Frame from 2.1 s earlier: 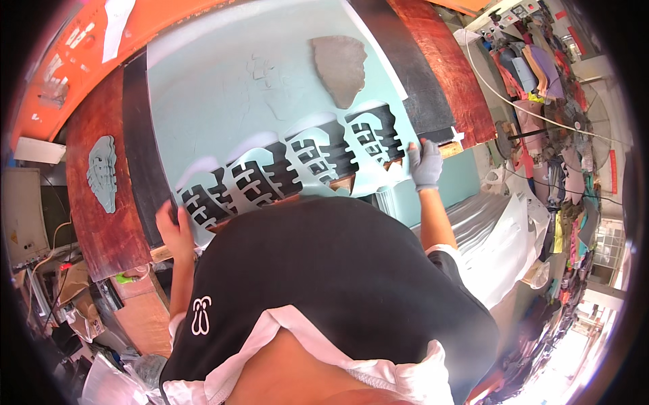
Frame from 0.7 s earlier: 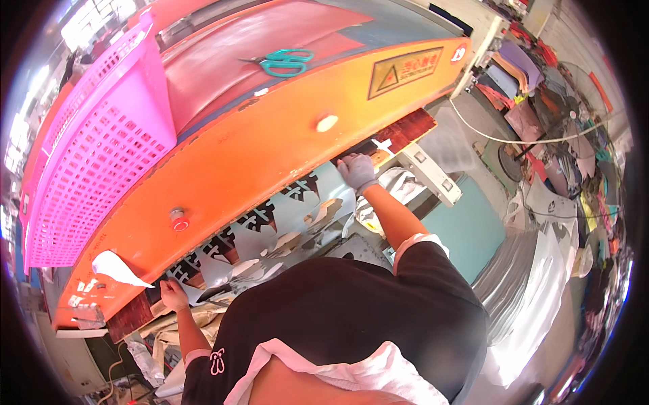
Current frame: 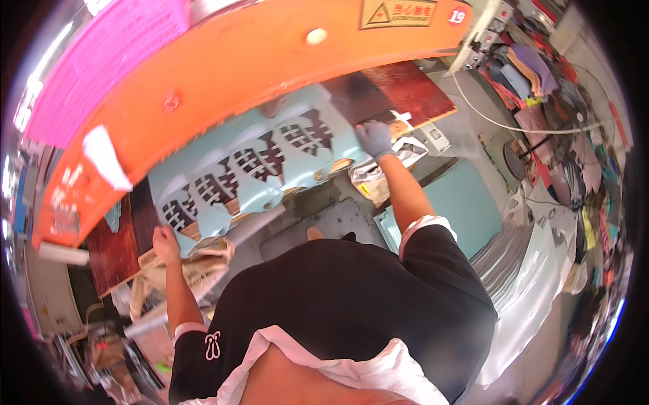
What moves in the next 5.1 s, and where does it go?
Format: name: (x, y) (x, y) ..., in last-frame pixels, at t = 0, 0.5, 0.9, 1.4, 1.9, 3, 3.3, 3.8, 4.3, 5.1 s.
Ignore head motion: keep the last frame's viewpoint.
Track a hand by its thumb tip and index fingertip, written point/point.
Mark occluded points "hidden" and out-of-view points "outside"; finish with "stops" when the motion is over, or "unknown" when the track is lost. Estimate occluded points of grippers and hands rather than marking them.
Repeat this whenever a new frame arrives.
grey metal cutting die: (274, 105) (274, 105) (336, 177) (408, 160) (440, 199) stops
large teal sheet with cutouts: (248, 157) (277, 213) (284, 241) (284, 241) (286, 247) (267, 267) (266, 269) (269, 266) (262, 286) (263, 278)
red wooden sliding table with cutting pad: (253, 147) (274, 194) (271, 220) stops
bunch of teal cut shoe pieces: hidden hidden hidden hidden hidden (212, 291) (216, 279) (206, 127) (256, 273) (260, 275)
left hand: (164, 227)/(164, 235) (217, 308)/(219, 317) (237, 346)/(240, 356) (235, 348)/(237, 357) (204, 319)/(196, 316) (200, 305)/(213, 295) (199, 307)/(212, 297) (206, 309)/(215, 302) (235, 345)/(220, 334) (242, 307)/(257, 293)
right hand: (356, 127)/(362, 132) (386, 179)/(398, 160) (317, 205)/(339, 167) (403, 156)/(407, 143) (389, 207)/(395, 182) (233, 312)/(215, 295) (215, 282)/(218, 273) (205, 87)/(209, 89) (250, 294)/(244, 286) (262, 304)/(254, 290)

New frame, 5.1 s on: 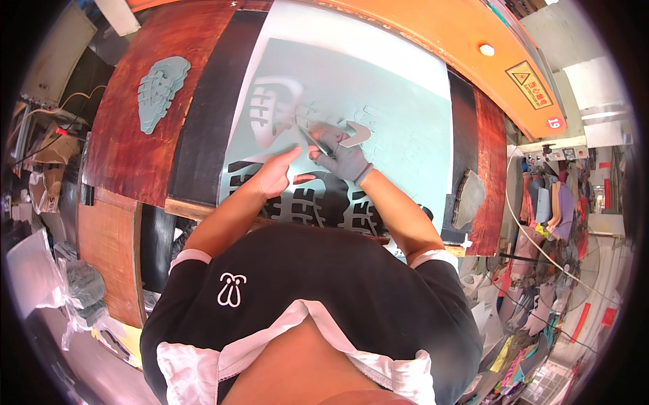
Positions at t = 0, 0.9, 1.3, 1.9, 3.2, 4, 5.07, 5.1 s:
large teal sheet with cutouts: (340, 137) (344, 144) (345, 150) (343, 146) (330, 152) stops
bunch of teal cut shoe pieces: (335, 134) (478, 41) (385, 150) (371, 130) (414, 165) (434, 138) (368, 85) (357, 70)
left hand: (298, 146)/(315, 147) (286, 154)/(297, 160) (294, 194)/(299, 179) (340, 163)/(353, 170) (363, 202)/(366, 206) (384, 194)/(396, 172) (322, 180)/(324, 156) (314, 176)/(313, 151)
right hand: (314, 158)/(315, 142) (485, 29)/(476, 27) (369, 157)/(369, 148) (387, 127)/(390, 125) (409, 182)/(410, 173) (458, 127)/(451, 129) (403, 40)/(399, 56) (385, 25)/(388, 45)

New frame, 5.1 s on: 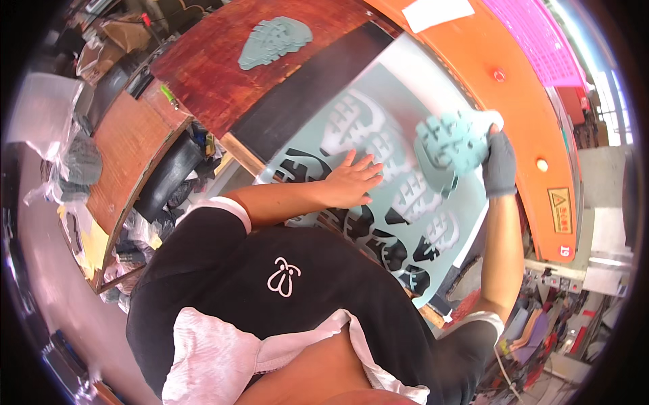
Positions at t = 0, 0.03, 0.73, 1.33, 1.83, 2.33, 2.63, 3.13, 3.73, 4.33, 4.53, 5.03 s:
grey metal cutting die: (473, 280) (473, 280) (473, 280) (473, 280) (470, 274) (477, 272) (463, 209) (433, 205) (427, 204) (425, 189) stops
large teal sheet with cutouts: (380, 187) (380, 187) (385, 181) (382, 185) (380, 191) (382, 198) (388, 199) (388, 199) (388, 199) (388, 199) (388, 199) (394, 206)
bunch of teal cut shoe pieces: (451, 147) (450, 131) (294, 76) stops
left hand: (371, 202)/(383, 184) (365, 195)/(376, 175) (349, 198)/(358, 179) (347, 185)/(358, 161) (397, 222)/(412, 200) (397, 235)/(415, 211) (400, 226)/(414, 206) (409, 211)/(422, 187) (430, 191)/(439, 175) (380, 198)/(393, 192) (319, 223)/(331, 216) (336, 222)/(338, 217)
right hand: (497, 128)/(487, 138) (492, 110)/(485, 125) (361, 141)/(368, 128) (441, 239)/(453, 238) (461, 264)/(474, 277) (472, 268)/(486, 268) (453, 235)/(475, 213) (437, 243)/(464, 229) (441, 242)/(456, 234) (432, 288)/(436, 287) (425, 298)/(427, 300) (432, 291)/(430, 298)

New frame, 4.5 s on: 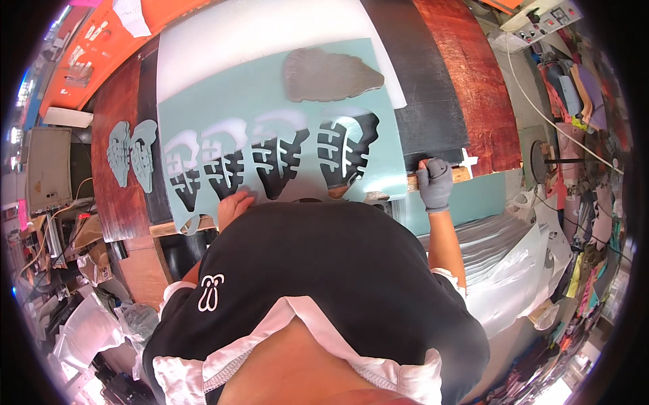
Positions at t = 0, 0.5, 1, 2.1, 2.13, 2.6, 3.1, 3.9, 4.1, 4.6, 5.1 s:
grey metal cutting die: (330, 76) (330, 76) (330, 76) (330, 76) (330, 76) (330, 76) (355, 160) (390, 200) (397, 207) (366, 224) (441, 251)
large teal sheet with cutouts: (276, 132) (278, 133) (280, 135) (283, 171) (283, 171) (294, 220) (318, 294) stops
red wooden sliding table with cutting pad: (274, 86) (273, 88) (280, 105) (285, 136) (284, 135) (287, 163) (305, 225) stops
left hand: (251, 209)/(249, 197) (253, 198)/(245, 196) (250, 187)/(244, 193) (249, 184)/(243, 187) (250, 184)/(244, 187) (270, 258)/(267, 261) (300, 325)/(297, 329) (324, 286)/(311, 274) (323, 283)/(310, 271) (317, 284)/(305, 276) (315, 283)/(304, 274)
right hand: (420, 166)/(424, 166) (420, 152)/(426, 160) (417, 140)/(421, 143) (418, 140)/(421, 141) (419, 141)/(421, 141) (425, 221)/(429, 220) (362, 265)/(360, 236) (376, 273)/(365, 238) (380, 274)/(370, 236) (370, 269)/(373, 231) (432, 260)/(442, 224)

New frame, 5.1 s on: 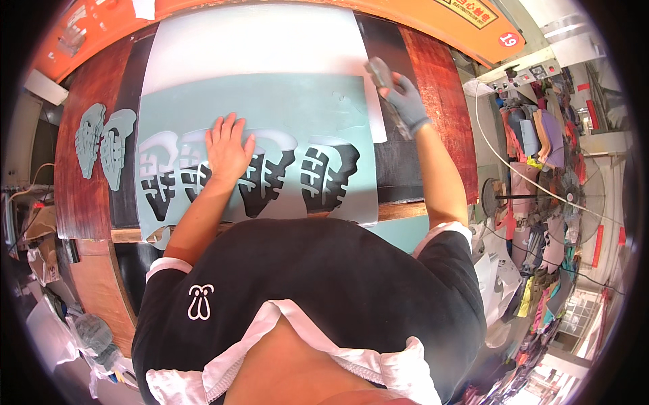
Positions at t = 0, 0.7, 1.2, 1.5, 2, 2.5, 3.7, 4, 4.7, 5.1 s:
grey metal cutting die: (389, 96) (420, 134) (420, 134) (420, 134) (420, 134) (420, 134) (420, 134) (420, 134) (419, 125) (330, 71)
large teal sheet with cutouts: (259, 147) (259, 147) (258, 140) (265, 143) (248, 149) (243, 152) (255, 149) (254, 150) (251, 157) (251, 157)
single teal cut shoe piece: hidden (325, 112) (328, 109) (273, 73) (111, 105) (81, 111) (85, 139) stops
left hand: (250, 138)/(241, 121) (351, 136)/(349, 107) (348, 126)/(347, 118) (245, 58)/(255, 56) (98, 82)/(105, 77) (66, 105)/(66, 99) (145, 176)/(135, 165) (142, 165)/(131, 151) (199, 148)/(191, 133) (199, 149)/(191, 135)
right hand: (382, 91)/(387, 74) (372, 121)/(375, 103) (370, 128)/(371, 113) (362, 127)/(363, 116) (364, 126)/(366, 119) (372, 127)/(373, 118) (377, 87)/(382, 94) (378, 100)/(383, 101) (410, 127)/(421, 116) (355, 102)/(351, 60)

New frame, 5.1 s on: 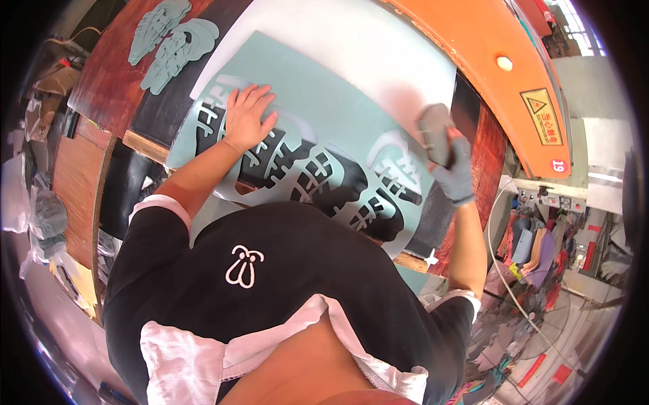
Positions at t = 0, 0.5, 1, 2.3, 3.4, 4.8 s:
grey metal cutting die: (437, 137) (360, 116) (370, 116) (326, 84) (338, 109) (357, 118)
left hand: (272, 113)/(272, 96) (273, 115)/(273, 97) (391, 88)/(389, 75) (283, 69)/(279, 57) (298, 103)/(308, 69) (338, 111)/(349, 80)
right hand: (430, 164)/(449, 129) (392, 138)/(379, 104) (340, 150)/(385, 129) (334, 122)/(364, 85) (344, 160)/(372, 132) (371, 156)/(383, 142)

